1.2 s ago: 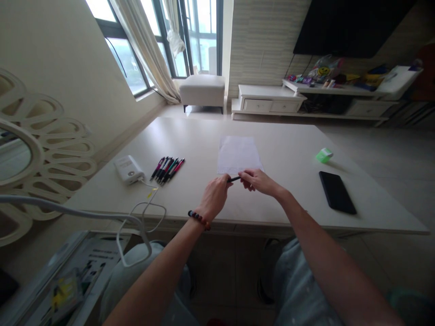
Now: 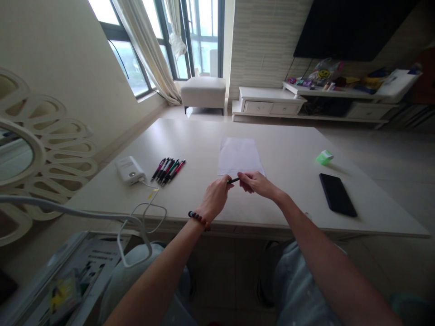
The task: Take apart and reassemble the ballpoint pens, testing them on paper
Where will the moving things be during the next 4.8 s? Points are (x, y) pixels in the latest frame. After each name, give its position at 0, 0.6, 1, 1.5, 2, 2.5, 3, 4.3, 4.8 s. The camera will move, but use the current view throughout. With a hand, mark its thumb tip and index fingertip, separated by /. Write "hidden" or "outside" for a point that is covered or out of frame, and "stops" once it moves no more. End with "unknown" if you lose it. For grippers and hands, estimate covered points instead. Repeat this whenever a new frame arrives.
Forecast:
green ballpoint pen: (234, 180) (233, 181) (220, 179) (269, 161) (266, 162) (237, 163) (245, 172) (277, 156) (292, 165)
black pen grip with metal tip: (173, 177) (173, 177) (173, 177) (173, 177) (173, 177) (173, 177) (173, 177) (173, 177) (191, 174)
left hand: (233, 186)/(234, 183) (233, 185)/(234, 184) (219, 171)/(225, 175) (234, 186)/(235, 179) (238, 191)/(235, 180) (242, 201)/(241, 190) (241, 201)/(241, 190) (235, 192)/(233, 182) (182, 170)/(179, 172)
right hand: (239, 175)/(245, 188) (237, 176)/(245, 188) (232, 184)/(230, 172) (273, 148)/(269, 155) (277, 142)/(270, 156) (238, 155)/(234, 163) (237, 173)/(234, 175) (272, 162)/(276, 150) (290, 169)/(297, 161)

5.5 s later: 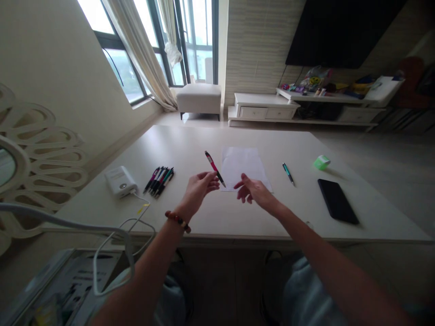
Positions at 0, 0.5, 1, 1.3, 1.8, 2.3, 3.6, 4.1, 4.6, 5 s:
pink ballpoint pen barrel: (212, 165) (231, 187) (233, 184) (230, 190) (228, 190) (228, 189) (234, 193) stops
black pen grip with metal tip: (221, 179) (239, 188) (243, 183) (240, 185) (235, 190) (236, 188) (241, 183) stops
left hand: (217, 172)/(218, 177) (228, 188)/(231, 183) (230, 188)/(233, 186) (230, 190)/(231, 198) (226, 190)/(228, 191) (225, 190)/(228, 191) (238, 194)/(239, 197) stops
right hand: (244, 175)/(238, 188) (243, 189)/(242, 195) (246, 175)/(253, 190) (244, 178)/(250, 192) (237, 188)/(238, 195) (235, 187)/(236, 190) (244, 180)/(244, 177) (242, 182)/(242, 177) (242, 182)/(242, 175) (242, 182)/(243, 172)

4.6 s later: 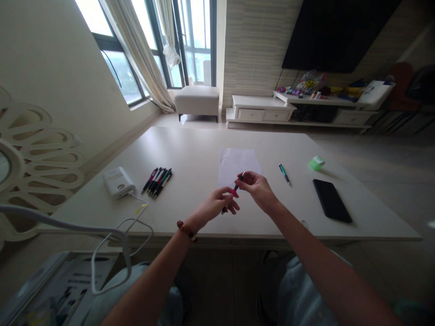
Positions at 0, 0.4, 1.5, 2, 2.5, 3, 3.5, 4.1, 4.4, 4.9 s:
black pen grip with metal tip: (237, 185) (239, 182) (238, 181) (238, 182) (239, 179) (240, 178) (241, 177) (243, 173) (246, 168) (248, 183)
left hand: (236, 194)/(237, 198) (237, 194)/(237, 199) (238, 193)/(238, 198) (238, 193)/(238, 198) (239, 192)/(237, 197) (241, 194)/(239, 198) (241, 194)/(239, 198) (241, 195)/(240, 200) (241, 192)/(244, 193) (233, 191)/(234, 198)
right hand: (238, 182)/(239, 176) (239, 182)/(239, 172) (240, 181)/(241, 171) (239, 181)/(239, 173) (235, 184)/(236, 175) (236, 184)/(236, 175) (237, 183)/(236, 171) (239, 180)/(240, 169) (243, 176)/(246, 158) (245, 188)/(246, 175)

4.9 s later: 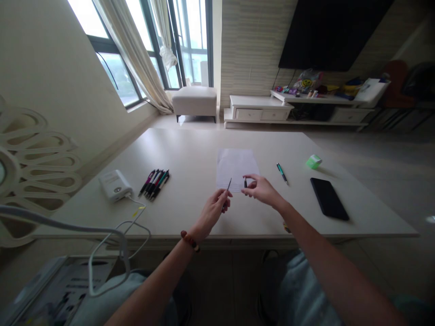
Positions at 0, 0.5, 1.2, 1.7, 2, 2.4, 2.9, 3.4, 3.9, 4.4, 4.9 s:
pink ballpoint pen barrel: (224, 200) (219, 212) (222, 216) (228, 216) (230, 217) (231, 207) (232, 200) (232, 200) (232, 200) (232, 197) (233, 196)
black pen grip with metal tip: (245, 183) (243, 202) stops
thin pen ink refill: (228, 186) (224, 193) (227, 194) (232, 194) (255, 184) (251, 202) (251, 201) (251, 201) (251, 201) (251, 197) (252, 175)
left hand: (230, 192)/(232, 199) (226, 199)/(227, 207) (229, 203)/(230, 209) (234, 200)/(235, 208) (237, 198)/(238, 201) (235, 190)/(234, 191) (230, 183)/(228, 185) (176, 178)/(175, 189) (204, 187)/(202, 195) (234, 200)/(230, 202) (235, 201)/(234, 202)
right hand: (243, 189)/(244, 176) (238, 192)/(239, 191) (243, 194)/(244, 196) (231, 197)/(232, 198) (251, 181)/(252, 183) (251, 194)/(253, 198) (265, 191)/(264, 194) (308, 170)/(297, 180) (268, 190)/(269, 194) (252, 204)/(255, 202) (249, 178)/(249, 180)

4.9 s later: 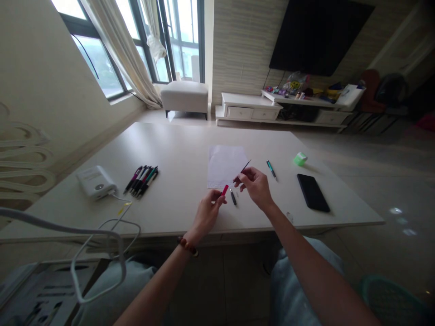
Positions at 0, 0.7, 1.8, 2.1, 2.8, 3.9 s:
pink ballpoint pen barrel: (224, 192) (226, 193) (215, 196) (213, 197) (218, 201) (217, 201)
thin pen ink refill: (243, 170) (231, 184) (221, 184) (218, 185) (225, 191) (225, 190)
left hand: (226, 197)/(225, 198) (227, 199)/(226, 199) (220, 193)/(222, 199) (217, 193)/(219, 200) (222, 198)/(224, 204) (221, 199)/(223, 205)
right hand: (240, 174)/(240, 176) (231, 180)/(232, 183) (232, 187)/(231, 184) (237, 193)/(237, 192) (234, 180)/(234, 179) (230, 182)/(230, 181)

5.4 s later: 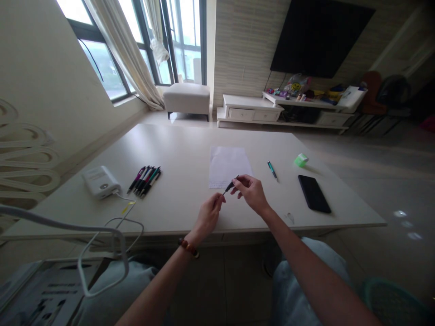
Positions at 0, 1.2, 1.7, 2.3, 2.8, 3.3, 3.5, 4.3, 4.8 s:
pink ballpoint pen barrel: (220, 199) (216, 198) (216, 198) (216, 199) (212, 196) (240, 174) (257, 171) (231, 180) (233, 180)
black pen grip with metal tip: (230, 186) (226, 194) (226, 194) (226, 195) (219, 189) (230, 185) (247, 185) (222, 189) (219, 183)
left hand: (223, 198)/(225, 204) (222, 200)/(223, 199) (222, 201)/(223, 199) (222, 201)/(223, 199) (216, 194)/(217, 195) (223, 197)/(229, 197) (221, 201)/(221, 190) (227, 214)/(227, 202) (226, 215)/(227, 203)
right hand: (234, 180)/(233, 183) (232, 188)/(238, 204) (231, 188)/(237, 203) (230, 190)/(237, 205) (227, 189)/(229, 198) (243, 170)/(240, 172) (262, 158)/(258, 167) (230, 166)/(222, 178) (217, 177)/(215, 184)

